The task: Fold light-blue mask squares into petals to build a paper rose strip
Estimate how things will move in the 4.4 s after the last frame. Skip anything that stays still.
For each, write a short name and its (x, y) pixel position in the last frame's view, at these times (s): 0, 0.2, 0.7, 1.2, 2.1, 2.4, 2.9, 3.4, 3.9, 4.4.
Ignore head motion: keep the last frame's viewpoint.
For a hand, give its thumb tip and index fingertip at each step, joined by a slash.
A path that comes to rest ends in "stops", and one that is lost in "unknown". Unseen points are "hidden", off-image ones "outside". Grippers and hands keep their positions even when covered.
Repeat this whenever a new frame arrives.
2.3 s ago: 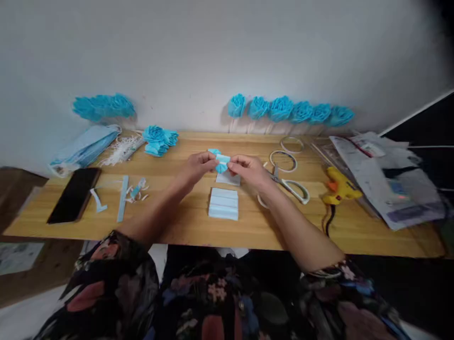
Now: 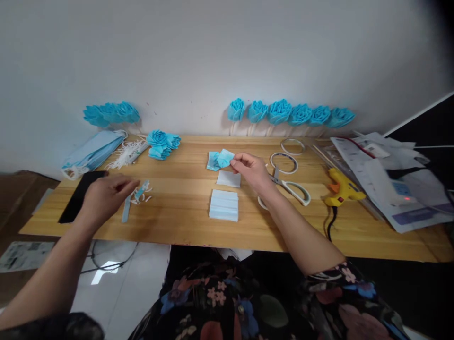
folded light-blue mask petal: (225, 159) (223, 160) (221, 168) (219, 154) (235, 147) (237, 147) (238, 146) (237, 147) (233, 151) (238, 146)
strip of joined blue petals: (213, 161) (213, 161) (213, 161) (213, 161) (213, 161) (213, 161) (213, 161) (219, 163) (228, 167) (234, 164)
left hand: (138, 182)/(134, 189) (137, 185)/(134, 178) (218, 159)/(219, 160) (214, 152)/(212, 158) unknown
right hand: (229, 161)/(230, 164) (227, 163)/(229, 166) (227, 169)/(226, 172) (229, 159)/(226, 160) (240, 149)/(243, 151) (242, 150)/(243, 151) (244, 150)/(247, 153) (243, 151)/(244, 152) (240, 154)/(241, 154) (245, 150)/(246, 151)

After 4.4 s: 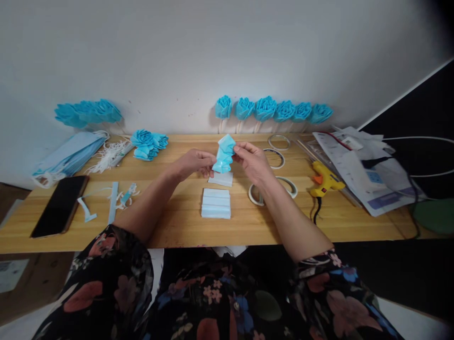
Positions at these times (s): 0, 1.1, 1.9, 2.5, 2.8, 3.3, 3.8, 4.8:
folded light-blue mask petal: (227, 144) (217, 135) (221, 136) hidden hidden hidden hidden hidden
strip of joined blue petals: (223, 161) (214, 148) (217, 149) (221, 149) (224, 150) (224, 151) (224, 148) (225, 154)
left hand: (219, 160)/(216, 170) (213, 146)/(213, 153) (216, 146)/(216, 154) (221, 152)/(222, 152) (220, 148)/(219, 160) (221, 156)/(214, 162) (219, 149)/(215, 161) (221, 152)/(218, 162)
right hand: (234, 147)/(235, 148) (222, 157)/(228, 143) (224, 158)/(227, 144) stops

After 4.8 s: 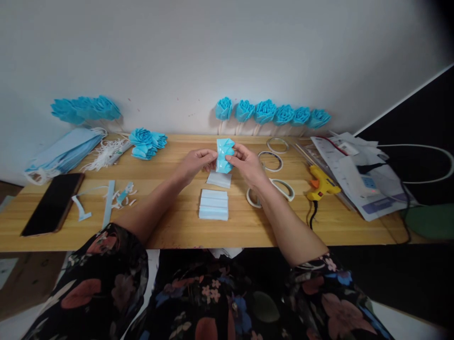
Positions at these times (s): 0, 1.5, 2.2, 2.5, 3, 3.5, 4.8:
strip of joined blue petals: (225, 156) (224, 169) (223, 171) (222, 172) (222, 171) (220, 166) (222, 158)

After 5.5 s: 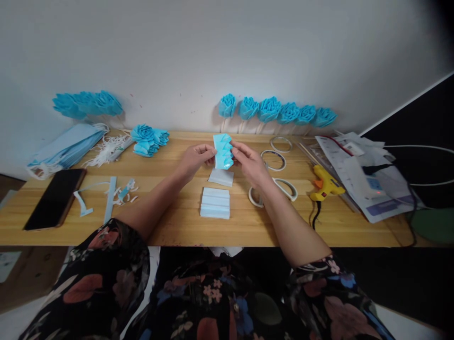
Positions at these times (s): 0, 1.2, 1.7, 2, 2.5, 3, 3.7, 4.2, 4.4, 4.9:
strip of joined blue petals: (223, 152) (223, 149) (200, 148) (198, 142) stops
white and light-blue mask square: (221, 177) (221, 177) (221, 177) (220, 178) (219, 164) (211, 145) stops
left hand: (220, 151)/(215, 158) (220, 155)/(214, 143) (191, 147)/(190, 137) (202, 145)/(205, 139) (224, 158)/(223, 152) (211, 147)/(207, 141) (217, 148)/(213, 144) (218, 150)/(216, 147) (219, 152)/(217, 150) (221, 150)/(218, 151)
right hand: (229, 150)/(226, 144) (231, 149)/(229, 142) (228, 168)/(224, 166) (227, 171)/(225, 173) (227, 160)/(224, 155) (233, 152)/(229, 146) (229, 159)/(224, 146) (230, 158)/(225, 150) (228, 157)/(227, 158) (229, 155)/(230, 157)

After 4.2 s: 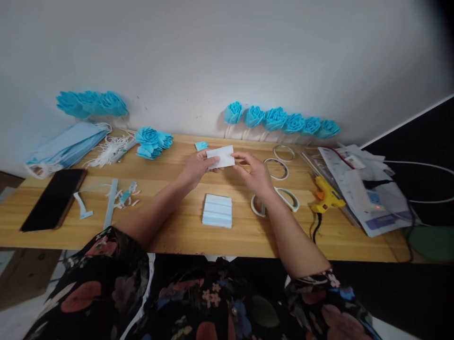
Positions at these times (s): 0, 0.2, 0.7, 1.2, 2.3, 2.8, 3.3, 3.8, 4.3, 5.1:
white and light-blue mask square: (221, 157) (222, 158) (223, 157) (224, 157) (232, 153) (228, 155) (224, 155) (225, 157) (226, 156) (230, 157)
left hand: (222, 158)/(220, 154) (224, 160)/(221, 157) (226, 158)/(223, 158) (227, 163)/(225, 153) (230, 162)/(228, 159) (228, 158)/(223, 167) (224, 154)/(221, 159) (225, 159)/(220, 167) (228, 161)/(221, 170) (230, 163)/(223, 169)
right hand: (235, 166)/(230, 157) (232, 165)/(231, 165) (233, 163)/(234, 165) (233, 163)/(235, 166) (232, 163)/(231, 155) (230, 165)/(228, 159) (237, 163)/(236, 143) (229, 169)/(225, 169) (230, 164)/(231, 165) (229, 165)/(229, 157)

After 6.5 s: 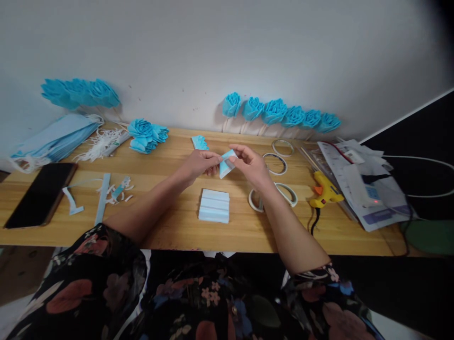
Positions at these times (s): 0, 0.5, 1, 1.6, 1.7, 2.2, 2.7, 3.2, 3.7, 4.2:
white and light-blue mask square: (227, 163) (228, 167) (227, 167) (223, 164) (223, 163) (230, 158) (230, 156) (227, 158) (228, 160) (223, 153)
right hand: (228, 158)/(227, 150) (228, 160)/(228, 159) (234, 163)/(226, 161) (228, 155)/(225, 157) (227, 157)/(225, 161) (228, 157)/(231, 163) (230, 156)/(234, 164) (227, 157)/(232, 165) (225, 158)/(230, 163) (234, 158)/(229, 146)

